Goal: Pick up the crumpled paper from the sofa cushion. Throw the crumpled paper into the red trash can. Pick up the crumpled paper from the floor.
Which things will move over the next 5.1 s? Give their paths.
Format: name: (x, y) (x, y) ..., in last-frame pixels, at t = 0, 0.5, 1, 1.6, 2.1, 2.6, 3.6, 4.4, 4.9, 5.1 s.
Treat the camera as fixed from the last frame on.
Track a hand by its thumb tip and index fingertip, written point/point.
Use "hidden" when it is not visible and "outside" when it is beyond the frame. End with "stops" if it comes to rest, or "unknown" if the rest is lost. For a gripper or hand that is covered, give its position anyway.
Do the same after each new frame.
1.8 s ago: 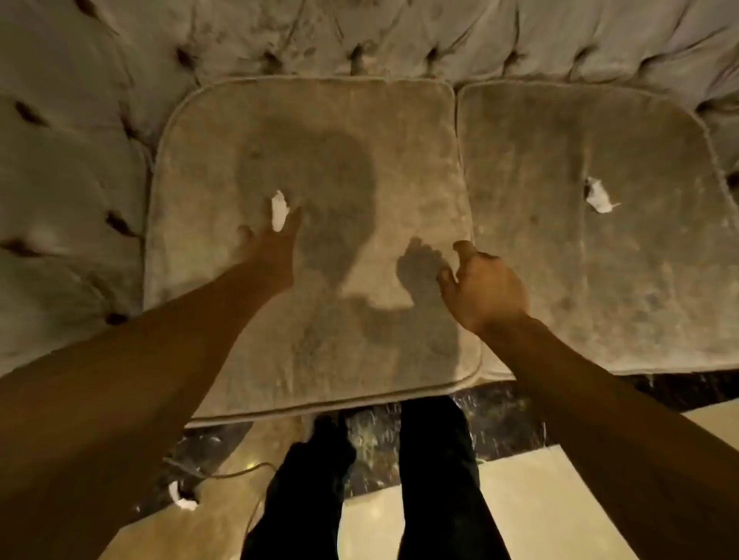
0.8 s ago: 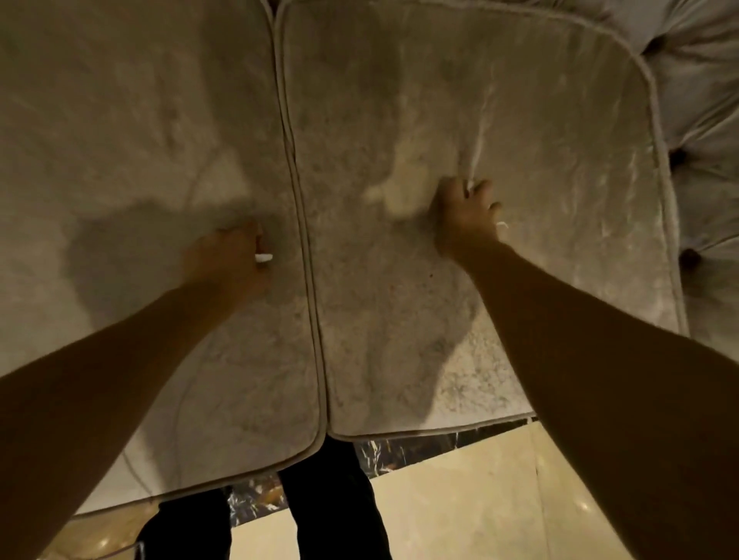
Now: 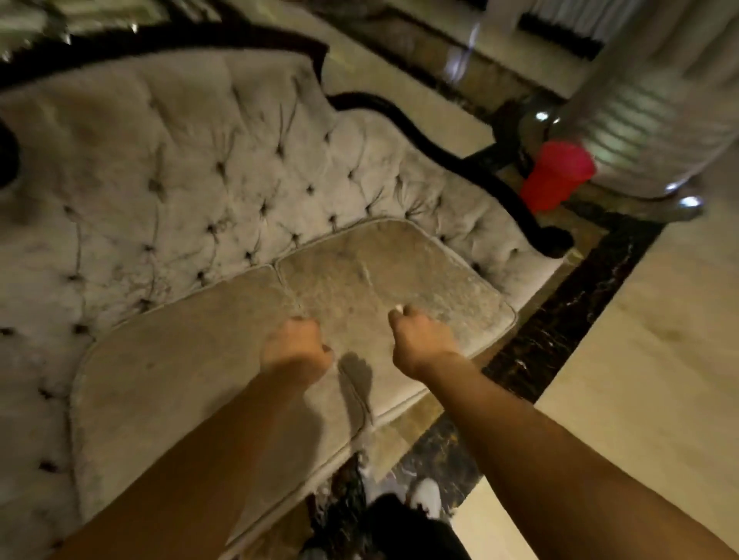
crumpled white paper: hidden hidden hidden outside outside (678, 83) hidden hidden hidden hidden
crumpled white paper: (398, 308) outside outside outside outside (705, 91) hidden hidden hidden hidden
left hand: (322, 345)/(314, 339) (732, 334)/(704, 321) outside outside outside (676, 87)/(676, 82) (624, 82)/(610, 79) (664, 88)/(659, 93) (725, 195)/(724, 207) (736, 244)/outside
right hand: (402, 339)/(396, 321) outside outside outside outside (706, 92)/(702, 92) (641, 74)/(637, 75) (647, 68)/(639, 70) (684, 165)/(667, 168) (685, 205)/(671, 211)

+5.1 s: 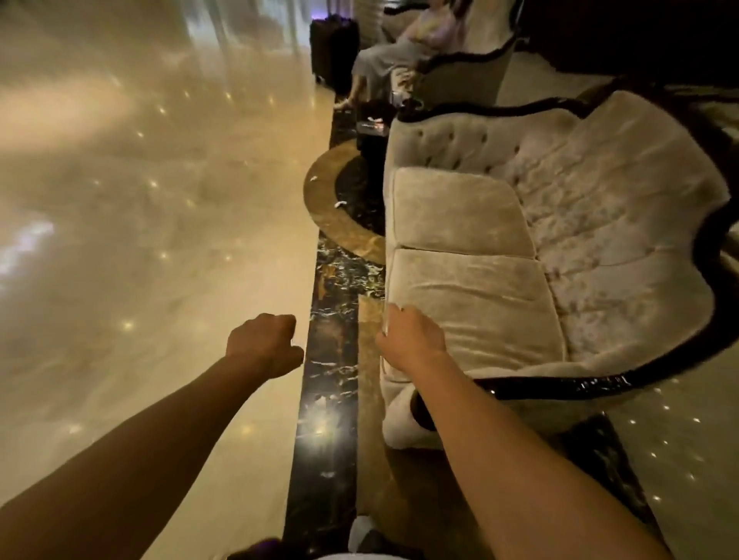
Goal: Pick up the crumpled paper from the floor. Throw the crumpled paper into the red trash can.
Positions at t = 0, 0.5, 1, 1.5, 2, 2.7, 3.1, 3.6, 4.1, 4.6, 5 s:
small crumpled white paper: (313, 178) (313, 178) (313, 178) (313, 178) (313, 178) (313, 178) (310, 160) (305, 133) (283, 74) (258, 9) (257, 13)
wide crumpled white paper: (341, 204) (341, 204) (341, 204) (341, 204) (341, 204) (340, 205) (325, 200) (315, 150) (298, 89) (270, 36) (263, 45)
left hand: (302, 349)/(290, 336) (263, 215)/(259, 211) (289, 125)/(286, 126) (287, 104)/(286, 105) (304, 121)/(304, 120) (314, 185)/(322, 180) (309, 183)/(311, 184) (305, 135)/(307, 139) (284, 77)/(287, 80) (264, 18)/(264, 21) (262, 28)/(268, 27)
right hand: (382, 326)/(388, 311) (303, 183)/(310, 178) (314, 109)/(320, 107) (313, 95)/(318, 96) (324, 123)/(332, 125) (329, 202)/(337, 201) (327, 194)/(329, 195) (317, 144)/(318, 144) (297, 80)/(297, 78) (256, 17)/(258, 15) (244, 19)/(247, 19)

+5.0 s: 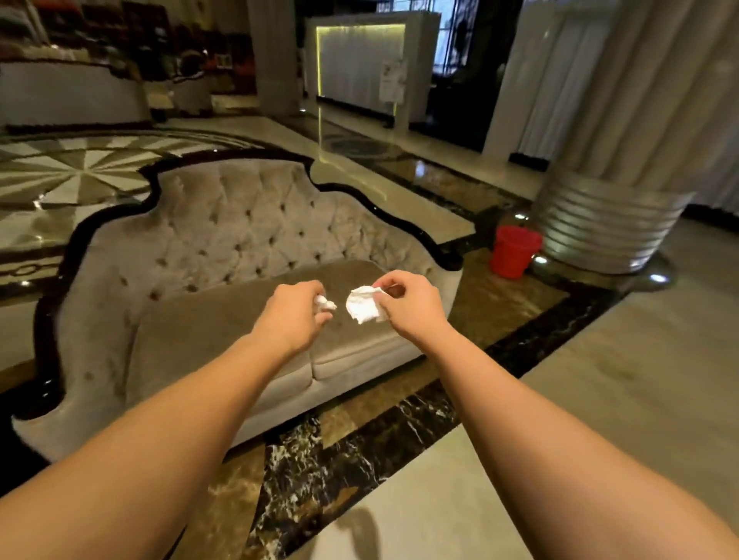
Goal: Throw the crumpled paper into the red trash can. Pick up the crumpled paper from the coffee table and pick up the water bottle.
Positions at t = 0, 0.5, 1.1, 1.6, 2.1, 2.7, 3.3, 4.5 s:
small crumpled white paper: (326, 304) (466, 238) (557, 207) (547, 185) (552, 183) (542, 177) hidden hidden
wide crumpled white paper: (365, 304) (499, 253) (575, 230) (566, 195) (569, 195) (553, 185) hidden hidden
left hand: (329, 314)/(323, 307) (463, 245)/(462, 243) (555, 214)/(556, 211) (545, 191)/(545, 190) (550, 187)/(549, 187) (541, 180)/(539, 178) (537, 176)/(533, 176) (551, 210)/(546, 212)
right hand: (378, 293)/(373, 291) (509, 239)/(505, 240) (585, 220)/(582, 220) (572, 186)/(570, 187) (575, 188)/(572, 189) (557, 179)/(555, 181) (549, 175)/(548, 177) (543, 191)/(532, 191)

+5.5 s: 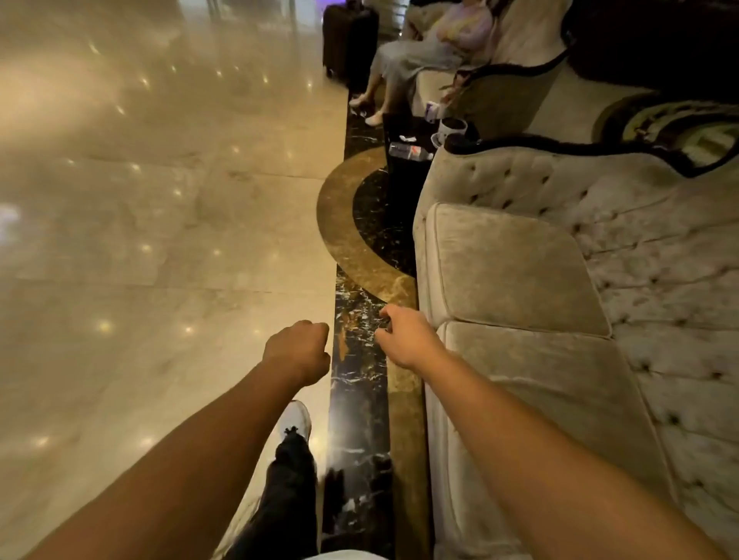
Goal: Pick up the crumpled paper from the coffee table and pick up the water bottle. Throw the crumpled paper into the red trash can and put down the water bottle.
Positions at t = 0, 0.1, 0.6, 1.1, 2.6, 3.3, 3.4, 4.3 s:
long crumpled white paper: (408, 139) (408, 139) (408, 139) (408, 139) (397, 96) (340, 88) (333, 93) (434, 323)
clear water bottle with red label: (410, 151) (410, 151) (410, 151) (410, 151) (391, 100) (323, 95) (310, 105) (371, 327)
left hand: (324, 350)/(320, 340) (319, 300)/(316, 292) (359, 161)/(359, 160) (364, 105)/(365, 107) (387, 91)/(391, 96) (340, 85)/(341, 89) (326, 91)/(326, 95) (439, 320)/(434, 326)
right hand: (376, 329)/(380, 319) (371, 293)/(374, 282) (394, 159)/(400, 159) (393, 95)/(400, 98) (390, 93)/(394, 103) (335, 89)/(322, 102) (324, 100)/(310, 112) (385, 318)/(365, 350)

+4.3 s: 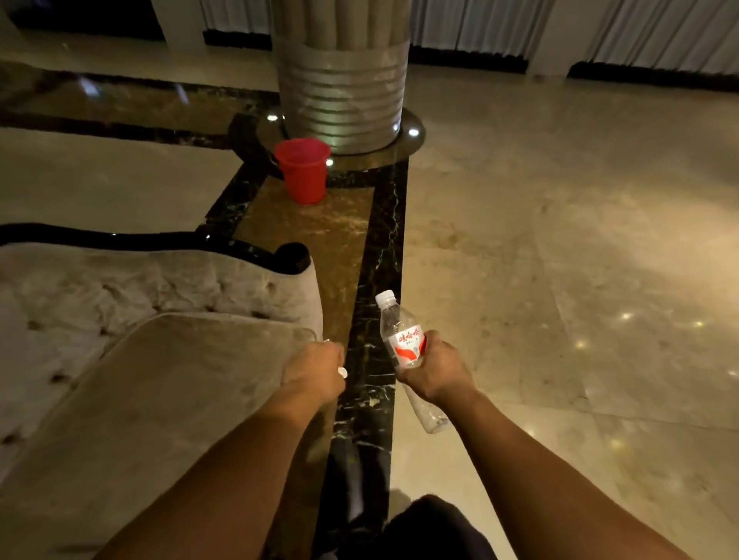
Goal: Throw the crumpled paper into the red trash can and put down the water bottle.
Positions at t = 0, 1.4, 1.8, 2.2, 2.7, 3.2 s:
long crumpled white paper: (342, 372) (341, 106) (324, 89) (294, 99) hidden hidden
clear water bottle with red label: (411, 360) (364, 92) (343, 75) (322, 83) (308, 123) (292, 127)
left hand: (336, 373)/(343, 367) (343, 99)/(340, 100) (326, 82)/(323, 84) (300, 95)/(291, 97) (297, 132)/(297, 138) (295, 132)/(294, 132)
right hand: (395, 372)/(416, 342) (359, 96)/(362, 92) (340, 82)/(340, 77) (318, 89)/(321, 87) (305, 126)/(310, 127) (303, 123)/(306, 127)

